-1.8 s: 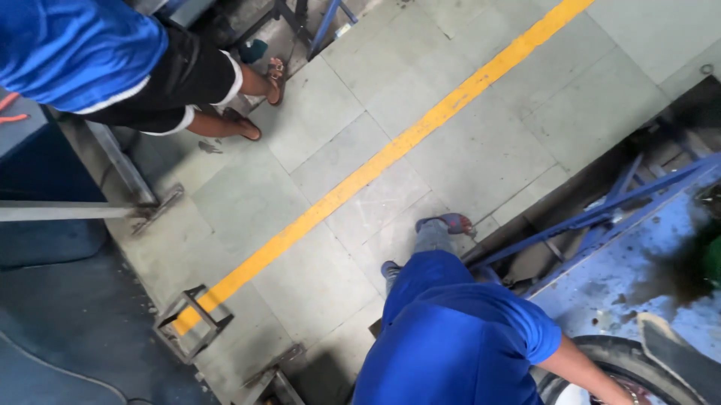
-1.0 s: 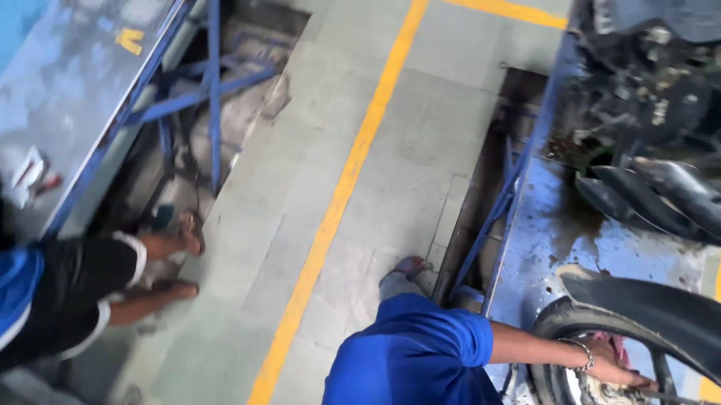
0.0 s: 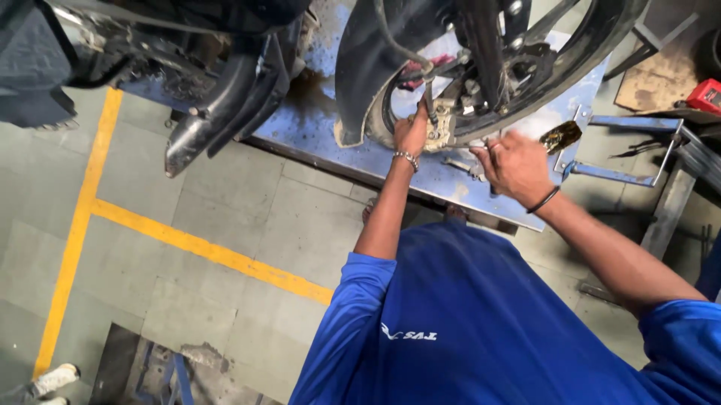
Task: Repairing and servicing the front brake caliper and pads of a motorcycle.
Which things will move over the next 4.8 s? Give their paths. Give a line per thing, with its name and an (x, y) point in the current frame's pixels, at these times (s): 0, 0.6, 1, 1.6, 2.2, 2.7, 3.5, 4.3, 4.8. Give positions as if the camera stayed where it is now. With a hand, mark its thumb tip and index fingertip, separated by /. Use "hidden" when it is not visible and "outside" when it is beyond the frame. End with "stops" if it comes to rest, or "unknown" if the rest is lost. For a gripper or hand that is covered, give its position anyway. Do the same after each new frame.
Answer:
steel Allen key: (464, 146) (461, 147) (460, 146) (459, 146) (455, 150) (460, 139) hidden (488, 172) hidden
right hand: (472, 150)/(491, 147) (480, 134)/(469, 161) (474, 151)/(486, 173) (479, 134)/(475, 147) (462, 158)/(470, 150) (472, 145)/(476, 147) (465, 159)/(467, 148) (484, 164)/(494, 159) (480, 160)/(493, 156)

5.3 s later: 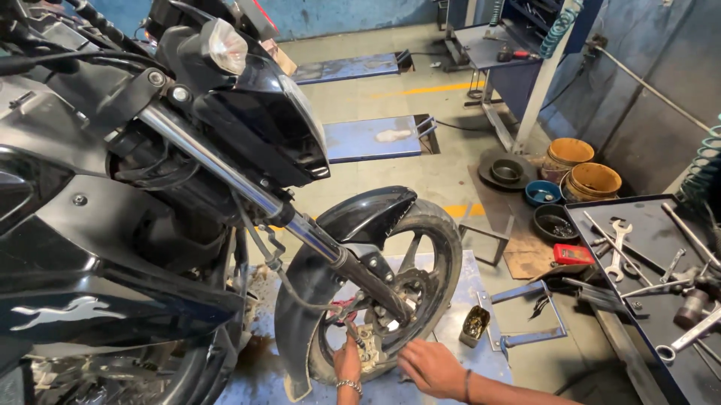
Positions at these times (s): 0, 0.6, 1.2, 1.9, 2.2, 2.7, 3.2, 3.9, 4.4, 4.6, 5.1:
right hand: (396, 362)/(405, 357) (402, 360)/(404, 361) (405, 345)/(407, 373) (397, 357)/(408, 355) (402, 357)/(405, 347) (396, 358)/(403, 353) (410, 363)/(406, 347) (402, 343)/(408, 366) (396, 357)/(402, 375) (398, 372)/(399, 355) (394, 362)/(407, 363)

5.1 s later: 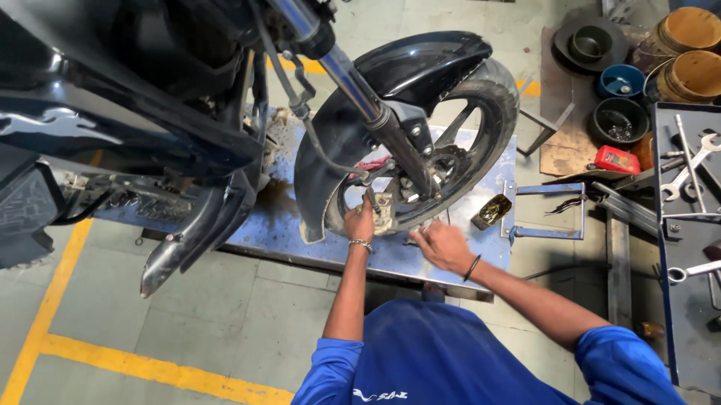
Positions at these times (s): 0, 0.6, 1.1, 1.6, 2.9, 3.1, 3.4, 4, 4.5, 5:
metal brake caliper: (383, 213) (393, 216) (393, 215) (393, 214) (395, 236) (398, 236) (393, 235) (387, 237) (389, 221) (385, 230)
steel Allen key: hidden hidden (410, 227) (410, 224) (423, 235) (422, 233) (413, 231) (395, 226) hidden hidden
left hand: (368, 194)/(371, 215) (373, 197)/(377, 223) (373, 197)/(387, 218) (371, 199)/(384, 216) (388, 208)/(404, 217) (392, 207)/(408, 215) (392, 207)/(403, 219) (383, 217)/(395, 219) (377, 212)/(382, 211) (376, 214)/(382, 212)
right hand: (407, 232)/(419, 234) (427, 225)/(421, 223) (437, 224)/(424, 222) (444, 216)/(431, 216) (437, 237)/(435, 234) (432, 227)/(422, 219) (421, 227)/(409, 217) (397, 232)/(405, 234) (382, 232)/(381, 209) (405, 268)/(402, 263)

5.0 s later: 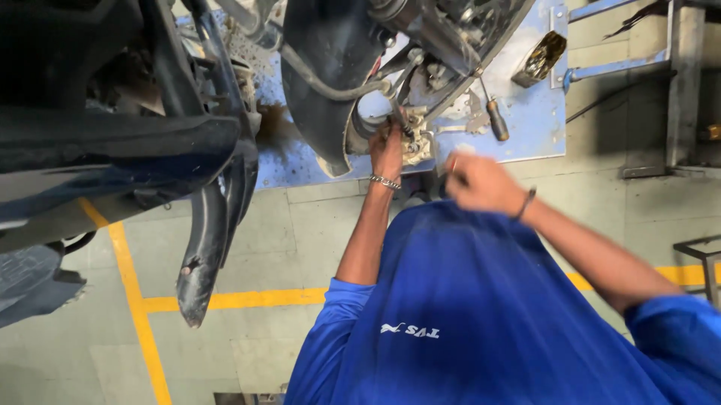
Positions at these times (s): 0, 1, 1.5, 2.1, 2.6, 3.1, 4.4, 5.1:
metal brake caliper: (413, 135) (400, 166) (395, 166) (413, 150) (423, 151) (419, 152) (416, 139) (445, 127)
left hand: (398, 118)/(404, 112) (399, 128)/(417, 138) (400, 128)/(411, 141) (400, 127)/(417, 123) (412, 117)/(433, 125) (411, 121)/(429, 128) (398, 123)/(402, 113) (469, 110)/(427, 117)
right hand: (454, 180)/(448, 175) (420, 132)/(412, 120) (438, 142)/(419, 139) (453, 194)/(430, 180) (464, 186)/(438, 167) (439, 199)/(433, 181) (457, 161)/(458, 180) (499, 130)/(511, 118)

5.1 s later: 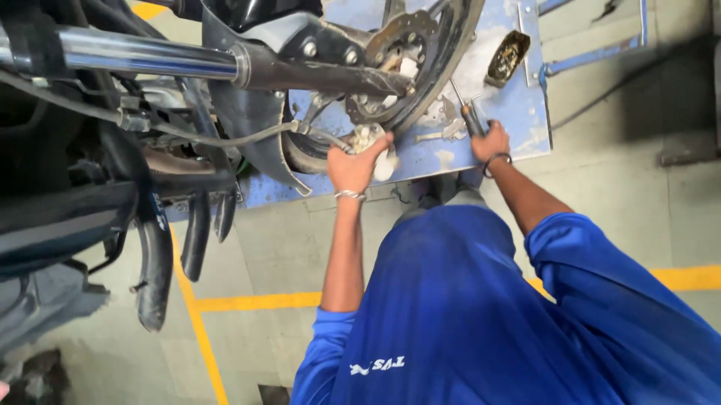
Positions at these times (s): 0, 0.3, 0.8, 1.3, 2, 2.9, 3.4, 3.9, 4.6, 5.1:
metal brake caliper: (372, 149) (363, 164) (379, 153) (379, 153) (378, 161) (348, 144) (339, 148) (336, 160) (346, 140) (363, 129)
black and orange screwdriver: (466, 110) (467, 110) (512, 188) (486, 206) (463, 202) (475, 151) stops
left hand: (387, 132)/(359, 140) (338, 171)/(373, 121) (363, 165)/(379, 114) (363, 166)/(379, 117) (376, 170)/(379, 133) (346, 134)/(324, 125) (334, 144)/(304, 139) (341, 169)/(294, 152) (338, 144)/(322, 130) (371, 134)/(348, 127)
right hand: (476, 133)/(490, 120) (466, 137)/(482, 125) (535, 193)/(520, 180) (505, 226)/(487, 201) (483, 198)/(475, 219) (365, 154)/(365, 144) (355, 155)/(353, 150) (362, 159)/(351, 146) (423, 153)/(421, 152) (467, 105)/(469, 97)

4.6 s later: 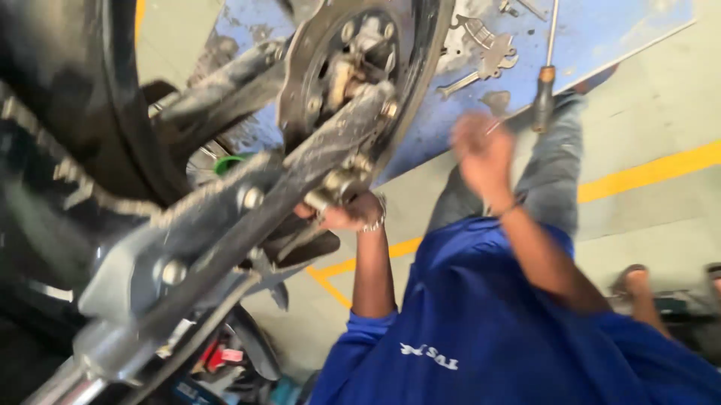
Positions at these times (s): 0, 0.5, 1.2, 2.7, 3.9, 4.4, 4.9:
metal brake caliper: (341, 186) (358, 154) (332, 154) (328, 156) (347, 169) (340, 167) (346, 149)
caliper mounting bolt: (508, 8) (506, 2) (343, 163) hidden hidden hidden hidden
caliper mounting bolt: hidden hidden hidden hidden (477, 69) (362, 176) hidden
left hand: (333, 202)/(306, 188) (370, 158)/(339, 158) (320, 162)/(313, 141) (314, 160)/(312, 138) (382, 157)/(338, 146) (379, 162)/(345, 153) (383, 165)/(354, 143)
right hand: (459, 131)/(456, 131) (508, 7)/outside (356, 169)/(360, 157) (323, 200)/(329, 208) (469, 69)/(474, 56) (375, 176)/(371, 163) (375, 161)/(379, 153)

